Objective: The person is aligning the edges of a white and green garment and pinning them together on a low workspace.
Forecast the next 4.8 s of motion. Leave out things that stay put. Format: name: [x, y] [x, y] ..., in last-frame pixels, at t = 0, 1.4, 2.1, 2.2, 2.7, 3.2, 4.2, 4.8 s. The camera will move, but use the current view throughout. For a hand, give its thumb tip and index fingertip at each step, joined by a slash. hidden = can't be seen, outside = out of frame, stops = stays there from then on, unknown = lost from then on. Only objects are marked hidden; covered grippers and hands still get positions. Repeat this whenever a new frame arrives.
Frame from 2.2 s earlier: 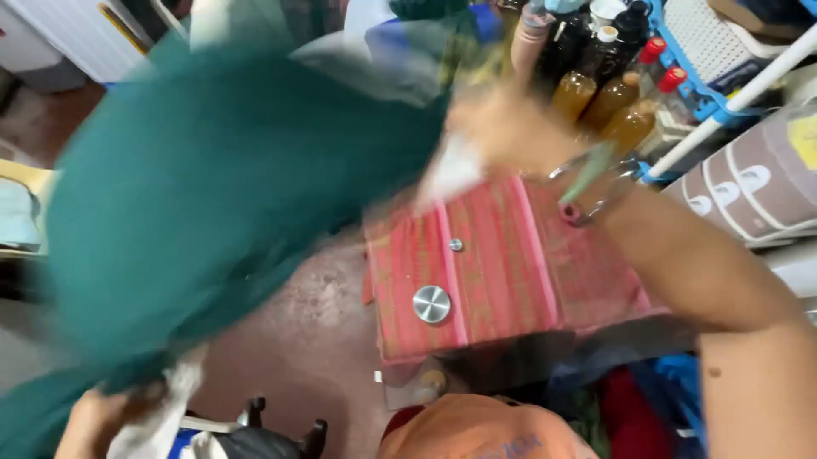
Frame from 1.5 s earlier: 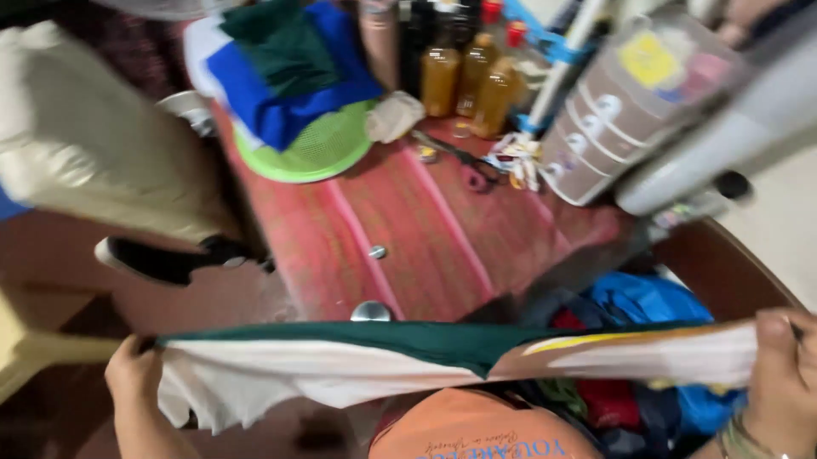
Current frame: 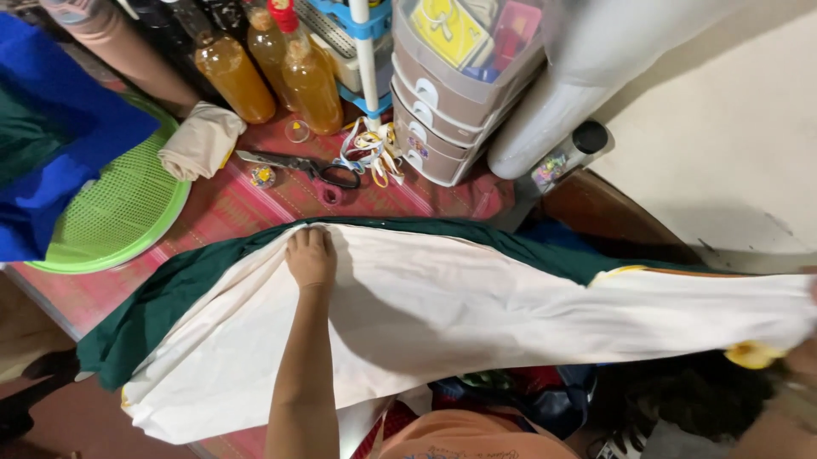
white and green garment: [396, 306] [333, 315] [362, 318] [351, 322] [313, 323] [294, 322] [309, 310] [312, 308]
left hand: [330, 232]/[322, 235] [346, 241]/[338, 217] [371, 264]/[364, 234] [342, 282]/[341, 255] [189, 322]/[184, 306] [135, 280]/[120, 279] unknown
right hand: [805, 285]/[796, 299] [519, 273]/[526, 256] [363, 244]/[360, 223] [347, 243]/[349, 218] [325, 242]/[345, 218] [328, 243]/[348, 221] [322, 245]/[343, 224] [323, 248]/[343, 227]

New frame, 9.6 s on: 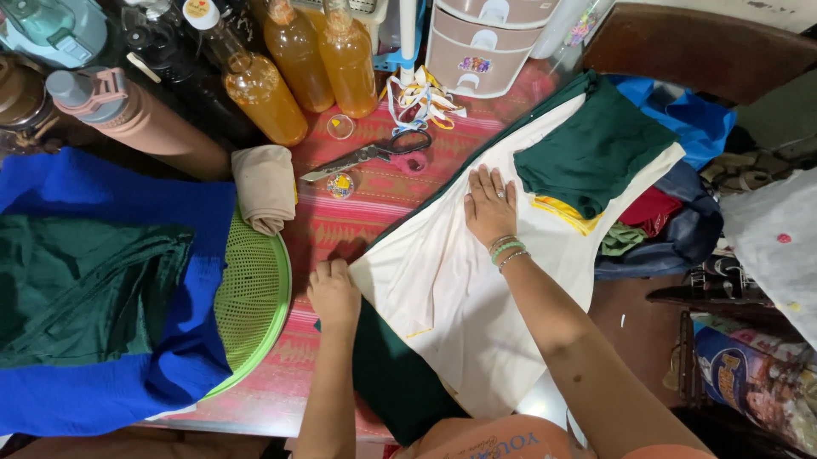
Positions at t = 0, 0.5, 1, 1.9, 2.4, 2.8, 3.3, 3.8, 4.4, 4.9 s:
left hand: [347, 271]/[344, 272] [395, 288]/[392, 284] [375, 277]/[378, 270] [366, 266]/[358, 259] [352, 265]/[348, 264] [370, 280]/[371, 274] [381, 288]/[373, 277] [366, 284]/[360, 278] [356, 279]/[353, 276] [340, 277]/[332, 270]
right hand: [465, 197]/[470, 170] [461, 197]/[469, 170] [460, 198]/[468, 170] [459, 198]/[463, 171] [454, 201]/[460, 171] [437, 222]/[430, 200] [375, 281]/[377, 277] [376, 282]/[377, 281] [365, 279]/[369, 274] [394, 288]/[396, 287]

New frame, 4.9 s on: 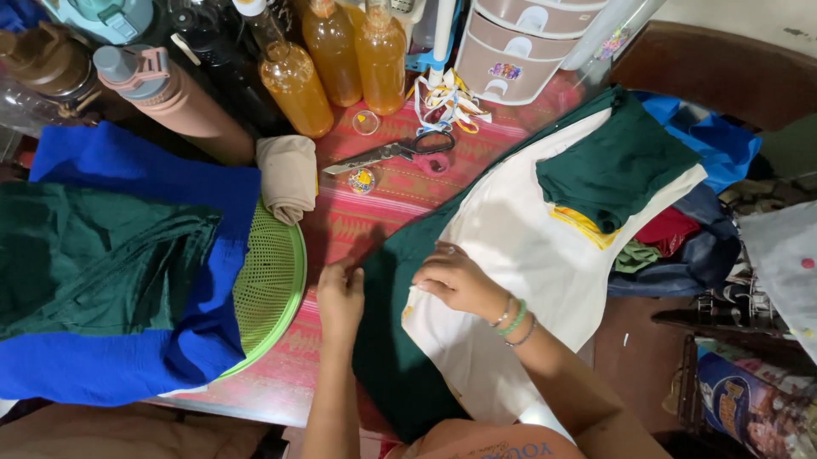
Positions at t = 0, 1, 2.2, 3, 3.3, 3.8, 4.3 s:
left hand: [360, 270]/[354, 263] [394, 282]/[385, 274] [383, 284]/[375, 282] [399, 289]/[387, 277] [377, 283]/[375, 281] [360, 277]/[352, 278] [426, 299]/[405, 275]
right hand: [417, 283]/[418, 283] [433, 318]/[437, 319] [393, 294]/[398, 292] [429, 317]/[429, 319] [402, 295]/[405, 296] [363, 268]/[364, 264] [368, 250]/[359, 241]

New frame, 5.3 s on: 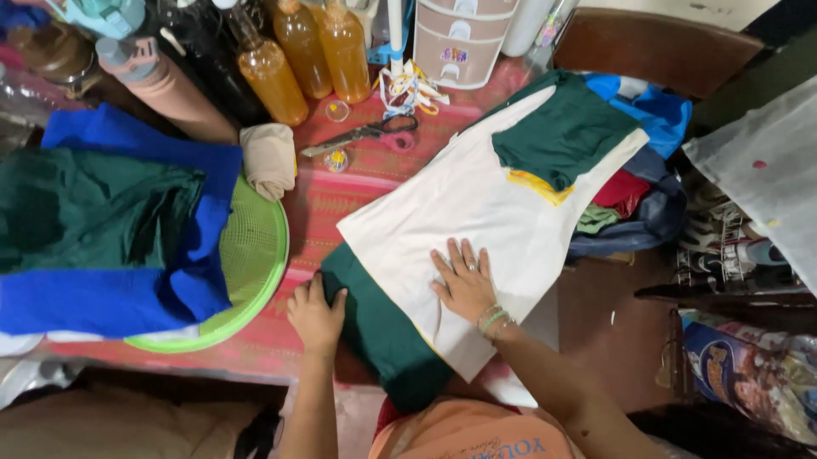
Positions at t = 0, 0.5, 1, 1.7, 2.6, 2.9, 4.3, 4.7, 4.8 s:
white and green garment: [466, 236] [455, 243] [470, 236] [478, 245] [477, 242] [482, 244] [478, 240] stops
left hand: [346, 292]/[319, 273] [322, 285]/[309, 282] [387, 292]/[385, 260] [386, 275]/[371, 250] [344, 245]/[337, 237] [393, 379]/[399, 369] [351, 314]/[342, 290] [346, 297]/[329, 277] [349, 294]/[332, 274]
right hand: [431, 286]/[430, 254] [434, 341]/[433, 309] [457, 378]/[470, 354] [489, 375]/[503, 378] [483, 380]/[498, 381] [424, 420]/[435, 403] outside unknown

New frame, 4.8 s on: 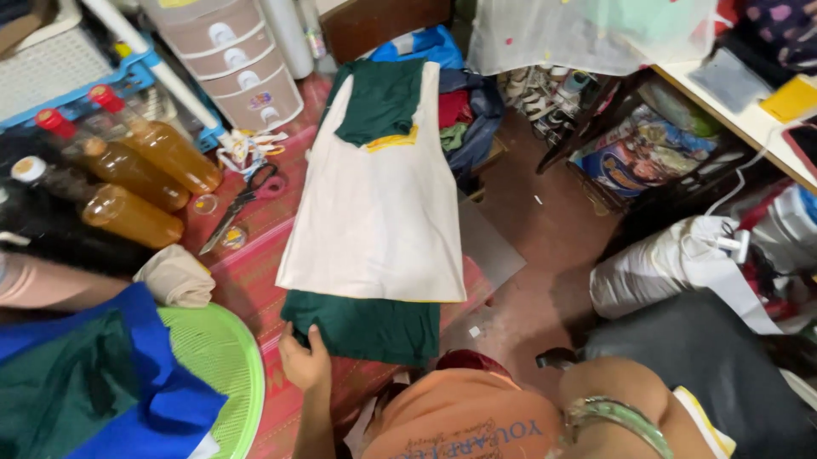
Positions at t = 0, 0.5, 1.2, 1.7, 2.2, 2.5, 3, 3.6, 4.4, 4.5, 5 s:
white and green garment: [378, 210] [381, 204] [380, 210] [379, 216] [387, 223] [384, 221] [373, 219] [361, 214] [360, 216] [363, 217] [356, 216]
left hand: [313, 327]/[288, 323] [312, 322]/[289, 318] [313, 327]/[290, 323] [310, 335]/[288, 329] [309, 348]/[298, 337] [303, 345]/[285, 324] [301, 333]/[286, 321] [286, 331]/[276, 313] [311, 321]/[299, 318] [327, 314]/[307, 305] [267, 339]/[260, 340]

